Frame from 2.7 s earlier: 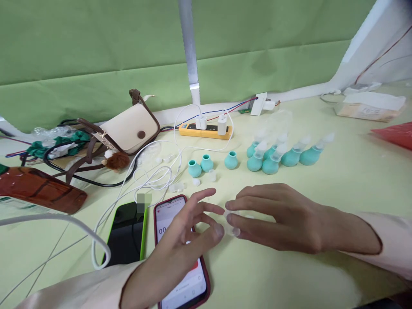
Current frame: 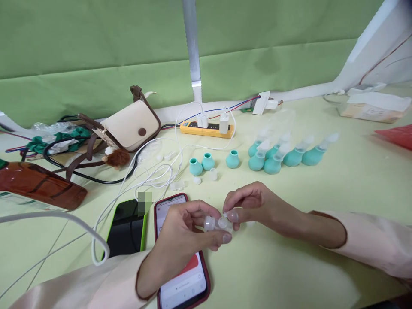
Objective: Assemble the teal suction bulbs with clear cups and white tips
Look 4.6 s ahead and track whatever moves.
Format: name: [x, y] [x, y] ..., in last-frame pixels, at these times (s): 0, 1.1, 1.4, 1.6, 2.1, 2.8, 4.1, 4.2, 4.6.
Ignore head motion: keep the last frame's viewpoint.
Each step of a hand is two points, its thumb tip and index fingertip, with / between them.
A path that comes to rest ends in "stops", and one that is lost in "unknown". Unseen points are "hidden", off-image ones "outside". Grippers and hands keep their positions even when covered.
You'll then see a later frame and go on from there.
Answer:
clear plastic cup: [214, 224] [215, 225] [215, 225] [215, 225] [218, 221] [221, 225] [227, 229] stops
small white valve plug: [223, 222] [224, 226] [224, 227] [223, 228] [226, 224] [227, 227] [231, 232] stops
left hand: [234, 239]/[221, 223] [234, 248]/[220, 217] [232, 248]/[218, 223] [231, 245]/[220, 222] [227, 236]/[223, 212] [232, 237]/[229, 216] [230, 244]/[234, 229] [232, 246]/[236, 232] [233, 247]/[231, 226]
right hand: [228, 221]/[225, 217] [227, 231]/[226, 226] [228, 239]/[225, 227] [229, 242]/[226, 227] [233, 239]/[227, 223] [235, 240]/[227, 228] [240, 243]/[229, 221] [240, 246]/[229, 222] [238, 247]/[228, 221]

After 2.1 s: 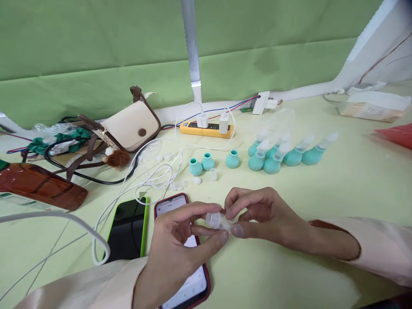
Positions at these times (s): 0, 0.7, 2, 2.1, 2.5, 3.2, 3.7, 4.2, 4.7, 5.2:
clear plastic cup: [218, 221] [221, 225] [226, 229] [227, 231] [225, 230] [215, 218] [196, 203] [199, 206] [197, 194] [199, 196]
small white valve plug: [226, 224] [226, 227] [230, 232] [231, 233] [230, 232] [220, 213] [203, 198] [209, 205] [205, 201] [208, 202]
left hand: [227, 236]/[223, 212] [231, 237]/[228, 216] [229, 244]/[233, 229] [231, 246]/[235, 232] [233, 247]/[231, 226] [224, 231]/[217, 210] [210, 209]/[202, 191] [212, 210]/[204, 189] [203, 196]/[196, 177] [206, 194]/[196, 181]
right hand: [233, 238]/[227, 223] [235, 239]/[226, 228] [239, 243]/[228, 221] [239, 246]/[228, 222] [237, 247]/[227, 221] [235, 225]/[226, 205] [241, 188]/[228, 174] [246, 194]/[232, 181] [228, 202]/[215, 175] [234, 175]/[229, 151]

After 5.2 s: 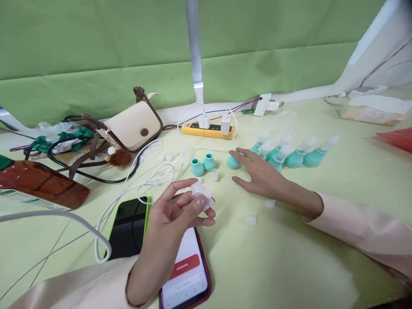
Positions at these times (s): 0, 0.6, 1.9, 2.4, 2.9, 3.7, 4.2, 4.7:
clear plastic cup: [202, 196] [212, 206] [224, 227] [226, 236] [229, 240] [218, 213] [201, 183] [229, 210]
small white valve plug: [211, 202] [220, 210] hidden hidden hidden [215, 222] [197, 189] [224, 214]
teal suction bulb: [233, 161] [238, 168] [265, 232] [272, 236] [265, 230] [250, 230] [213, 216] [200, 226]
white silicone tip: [252, 221] [252, 221] [252, 221] [252, 221] [252, 221] [252, 221] [252, 221] [257, 200]
left hand: [209, 194]/[198, 181] [222, 214]/[205, 194] [232, 227]/[221, 228] [235, 248]/[221, 238] [223, 260]/[244, 266] [233, 236]/[239, 213] [211, 199]/[212, 193] [220, 223]/[218, 207]
right hand: [236, 175]/[230, 152] [238, 172]/[236, 159] [266, 241]/[250, 242] [252, 249]/[243, 226] [244, 259]/[238, 212] [251, 257]/[230, 232] [268, 237]/[245, 212] [269, 200]/[268, 196]

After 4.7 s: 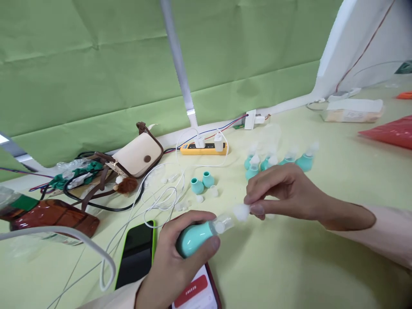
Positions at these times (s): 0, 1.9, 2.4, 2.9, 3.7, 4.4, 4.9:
clear plastic cup: [223, 223] hidden hidden [238, 252] [314, 191] [311, 187] [308, 184]
small white valve plug: [219, 227] hidden hidden [240, 264] hidden hidden hidden
teal suction bulb: [195, 239] hidden hidden [208, 264] [309, 204] [304, 198] [300, 195]
white silicone tip: [241, 212] [257, 279] [255, 266] [255, 246] [317, 184] [314, 180] [312, 178]
white silicone tip: hidden [271, 213] [271, 213] [271, 213] [271, 213] [265, 214] [261, 215]
white silicone tip: [200, 198] [200, 198] [200, 198] [200, 198] [200, 198] [217, 231] outside
right hand: [252, 210]/[247, 207] [278, 294]/[284, 304] [262, 293]/[245, 264] [255, 266]/[244, 243] [315, 177]/[313, 179] [272, 227]/[266, 214] [269, 219]/[260, 224]

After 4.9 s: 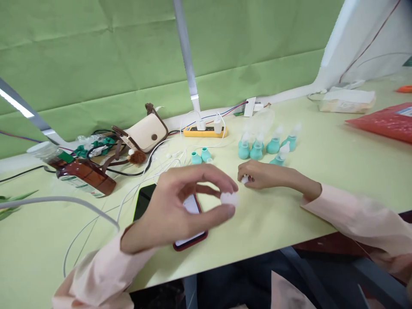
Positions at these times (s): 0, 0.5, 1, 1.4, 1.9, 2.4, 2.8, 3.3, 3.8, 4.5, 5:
white silicone tip: [245, 179] [229, 174] stops
white silicone tip: [229, 199] [202, 174] hidden hidden hidden hidden hidden hidden hidden hidden hidden
clear plastic cup: [210, 164] [210, 164] [210, 164] [210, 164] [210, 165] [206, 160] [216, 163] [226, 171] [226, 180] [223, 176] [227, 170]
left hand: [237, 208]/[236, 199] [208, 174]/[206, 175] [202, 177]/[200, 173] [207, 171]/[207, 166] [210, 165]/[208, 160] [208, 154]/[209, 153] [211, 144]/[209, 149] [219, 145]/[222, 151] [225, 151]/[222, 155] [227, 165]/[220, 147] [231, 185]/[225, 133]
right hand: [250, 181]/[243, 185] [228, 178]/[223, 173] [230, 177]/[225, 172] [228, 164]/[225, 158] unknown

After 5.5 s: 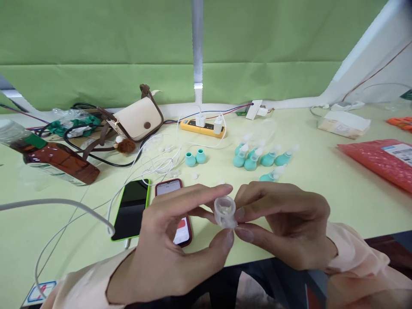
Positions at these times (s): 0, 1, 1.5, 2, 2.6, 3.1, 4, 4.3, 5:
clear plastic cup: [225, 212] [230, 228] [220, 191] [215, 188] [191, 162] [192, 157] [207, 199] [215, 206] [211, 214]
small white valve plug: [230, 223] [233, 246] hidden hidden hidden hidden [205, 200] [211, 208] hidden
teal suction bulb: [201, 156] [201, 156] [201, 156] [201, 156] [201, 156] [199, 153] [224, 209] [232, 215] [239, 215]
left hand: [226, 236]/[237, 188] [223, 247]/[245, 204] [224, 210]/[231, 184] [221, 202]/[227, 179] [197, 157]/[195, 154] [192, 151]/[195, 144] [213, 203]/[203, 197] [219, 215]/[210, 210] [217, 219]/[216, 210]
right hand: [238, 232]/[233, 225] [244, 248]/[246, 242] [226, 210]/[223, 184] [232, 203]/[228, 178] [212, 177]/[210, 171] [199, 160]/[199, 154] [219, 212]/[215, 205] [219, 218]/[221, 210] [221, 222]/[222, 213]

